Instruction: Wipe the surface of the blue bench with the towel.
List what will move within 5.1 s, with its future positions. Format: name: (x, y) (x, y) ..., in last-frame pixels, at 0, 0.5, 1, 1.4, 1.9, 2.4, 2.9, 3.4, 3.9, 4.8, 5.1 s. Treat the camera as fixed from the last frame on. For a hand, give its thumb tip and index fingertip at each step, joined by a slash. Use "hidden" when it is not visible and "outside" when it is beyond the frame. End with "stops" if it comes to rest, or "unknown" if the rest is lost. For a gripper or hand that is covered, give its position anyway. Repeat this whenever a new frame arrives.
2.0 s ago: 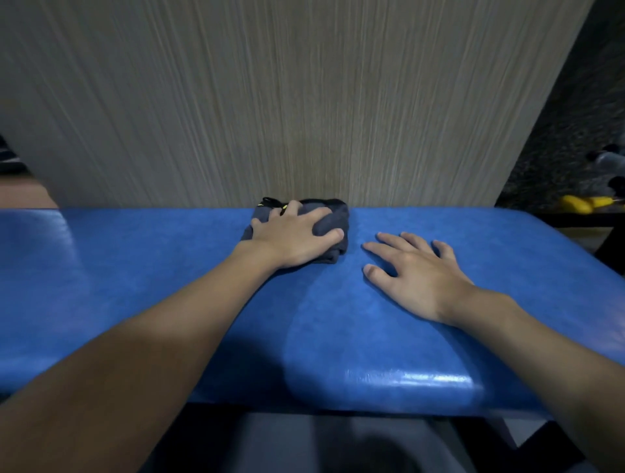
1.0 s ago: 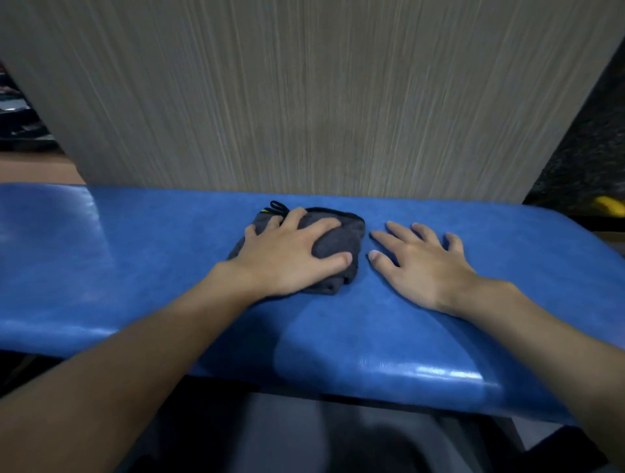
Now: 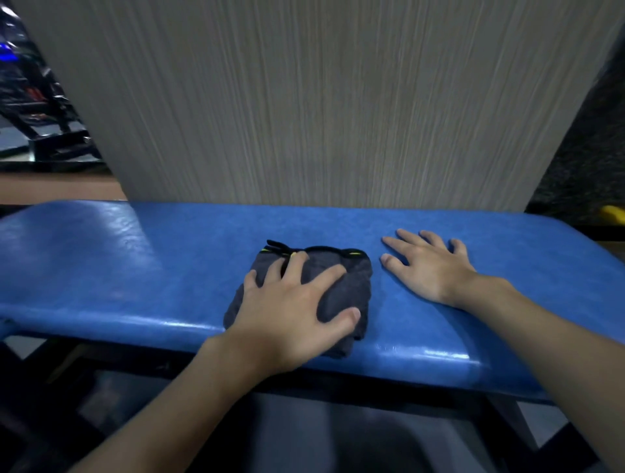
folded dark gray towel: (304, 297) (310, 265) (322, 218) (307, 264) (296, 298) (317, 219) (310, 235) (281, 300) (297, 250) (278, 273) (269, 293)
left hand: (359, 311)/(343, 264) (360, 266)/(349, 234) (359, 216)/(348, 203) (354, 265)/(345, 238) (355, 300)/(345, 256) (357, 217)/(347, 201) (350, 240)/(344, 219) (334, 309)/(330, 259) (340, 250)/(333, 227) (325, 278)/(322, 244) (317, 296)/(316, 251)
right hand: (382, 255)/(384, 236) (375, 251)/(377, 233) (376, 250)/(376, 233) (376, 250)/(377, 233) (378, 245)/(381, 231) (376, 249)/(378, 231) (375, 248)/(378, 232) (377, 248)/(380, 234) (359, 249)/(362, 231) (359, 249)/(362, 232) (353, 240)/(356, 227)

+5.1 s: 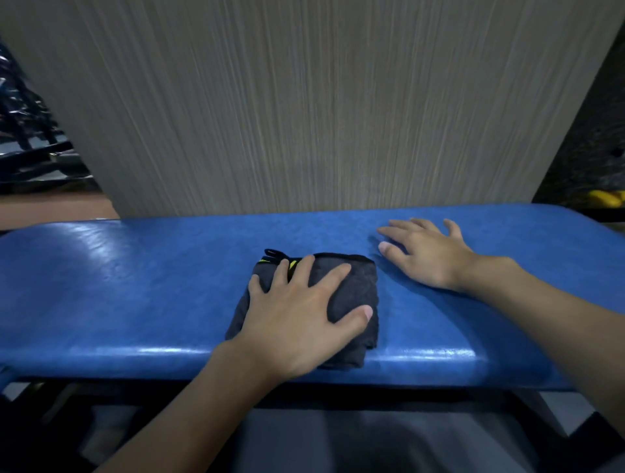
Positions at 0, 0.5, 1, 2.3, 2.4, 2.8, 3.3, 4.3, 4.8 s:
folded dark gray towel: (308, 307) (315, 236) (316, 235) (312, 223) (311, 223) (304, 267) (300, 290) (303, 263) (296, 294)
left hand: (365, 306)/(350, 258) (356, 227)/(342, 213) (356, 232)/(342, 215) (350, 211)/(336, 203) (347, 215)/(335, 205) (350, 262)/(338, 237) (354, 285)/(338, 249) (349, 259)/(336, 232) (354, 289)/(338, 250)
right hand: (381, 243)/(377, 229) (376, 252)/(372, 234) (375, 251)/(371, 234) (368, 251)/(365, 235) (367, 251)/(364, 235) (368, 251)/(366, 234) (367, 245)/(366, 228) (369, 247)/(368, 232) (362, 246)/(362, 229)

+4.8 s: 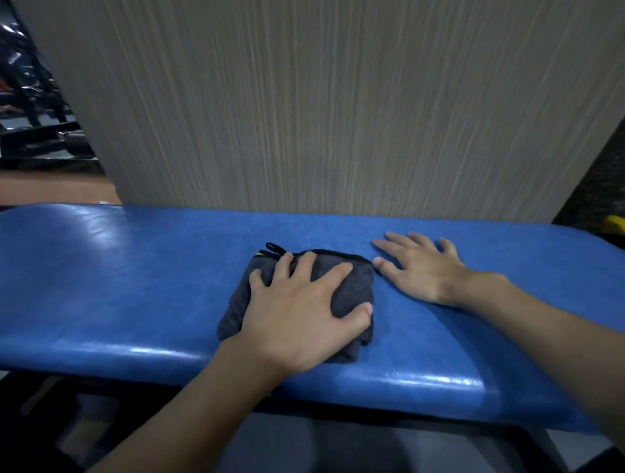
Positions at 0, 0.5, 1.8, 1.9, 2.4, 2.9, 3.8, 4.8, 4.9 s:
folded dark gray towel: (302, 302) (317, 224) (298, 249) (301, 235) (300, 243) (274, 329) (299, 225) (273, 294) (278, 274)
left hand: (366, 303)/(350, 259) (359, 221)/(344, 209) (349, 244)/(334, 221) (347, 229)/(334, 210) (346, 242)/(334, 221) (339, 341)/(319, 271) (339, 221)/(328, 210) (331, 292)/(321, 255) (331, 268)/(319, 242)
right hand: (374, 256)/(374, 237) (375, 257)/(372, 238) (367, 254)/(364, 237) (367, 254)/(364, 237) (368, 254)/(365, 237) (370, 254)/(366, 240) (360, 253)/(356, 236) (350, 252)/(350, 236) (350, 250)/(351, 234)

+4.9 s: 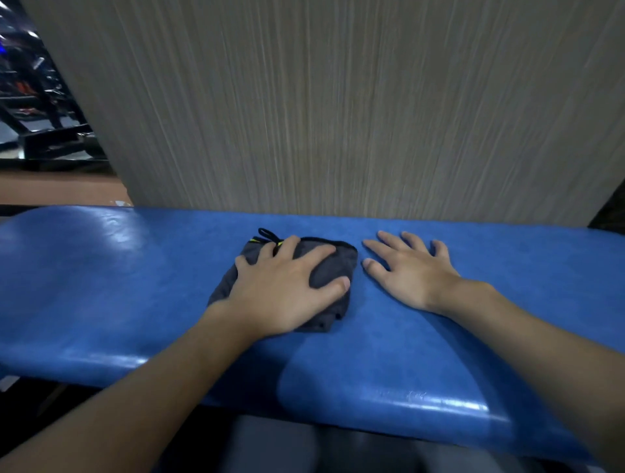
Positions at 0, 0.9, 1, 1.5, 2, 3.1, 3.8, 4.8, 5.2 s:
folded dark gray towel: (289, 282) (280, 276) (273, 291) (278, 270) (293, 230) (275, 241) (251, 281) (268, 226) (242, 264)
left hand: (346, 277)/(332, 248) (334, 277)/(325, 247) (329, 294)/(319, 256) (330, 269)/(322, 243) (331, 230)/(325, 215) (318, 239)/(312, 218) (300, 285)/(297, 251) (306, 222)/(302, 209) (285, 265)/(285, 241)
right hand: (365, 256)/(366, 238) (370, 256)/(365, 240) (365, 249)/(363, 238) (352, 252)/(355, 233) (353, 249)/(355, 233) (346, 249)/(352, 231) (347, 249)/(352, 232) (327, 247)/(332, 230) (327, 246)/(332, 230)

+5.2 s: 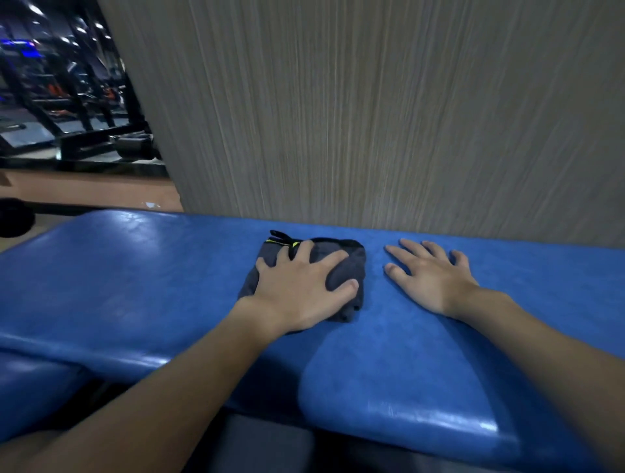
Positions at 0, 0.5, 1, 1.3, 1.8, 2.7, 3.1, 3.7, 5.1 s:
folded dark gray towel: (307, 278) (288, 326) (312, 237) (310, 243) (265, 337) (297, 238) (262, 303) (273, 260) (250, 260)
left hand: (353, 281)/(347, 255) (346, 329)/(338, 282) (353, 236)/(345, 221) (350, 244)/(342, 230) (321, 340)/(313, 291) (334, 237)/(327, 223) (311, 307)/(306, 271) (313, 258)/(310, 235) (293, 258)/(290, 236)
right hand: (388, 261)/(387, 245) (373, 256)/(376, 238) (373, 257)/(373, 240) (373, 258)/(374, 240) (369, 255)/(370, 240) (352, 260)/(354, 242) (352, 261)/(354, 244) (330, 253)/(333, 237) (313, 259)/(321, 243)

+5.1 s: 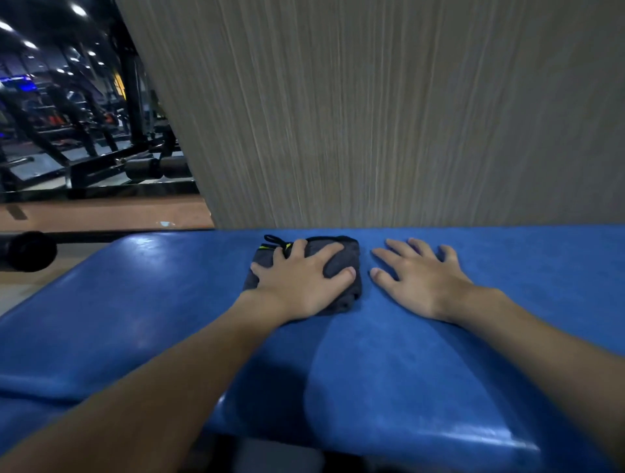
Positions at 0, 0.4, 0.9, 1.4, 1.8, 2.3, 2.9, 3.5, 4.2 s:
folded dark gray towel: (304, 274) (310, 246) (282, 347) (291, 272) (297, 247) (261, 344) (277, 267) (265, 282) (258, 279)
left hand: (352, 268)/(340, 244) (350, 241)/(339, 224) (341, 348)/(330, 296) (336, 265)/(327, 242) (336, 241)/(326, 223) (313, 351)/(307, 292) (317, 261)/(310, 240) (306, 279)/(301, 253) (298, 273)/(295, 250)
right hand: (372, 266)/(373, 247) (373, 267)/(373, 247) (374, 267)/(375, 252) (357, 268)/(357, 246) (359, 269)/(358, 247) (359, 268)/(360, 248) (344, 266)/(344, 246) (343, 267)/(344, 246) (325, 271)/(330, 249)

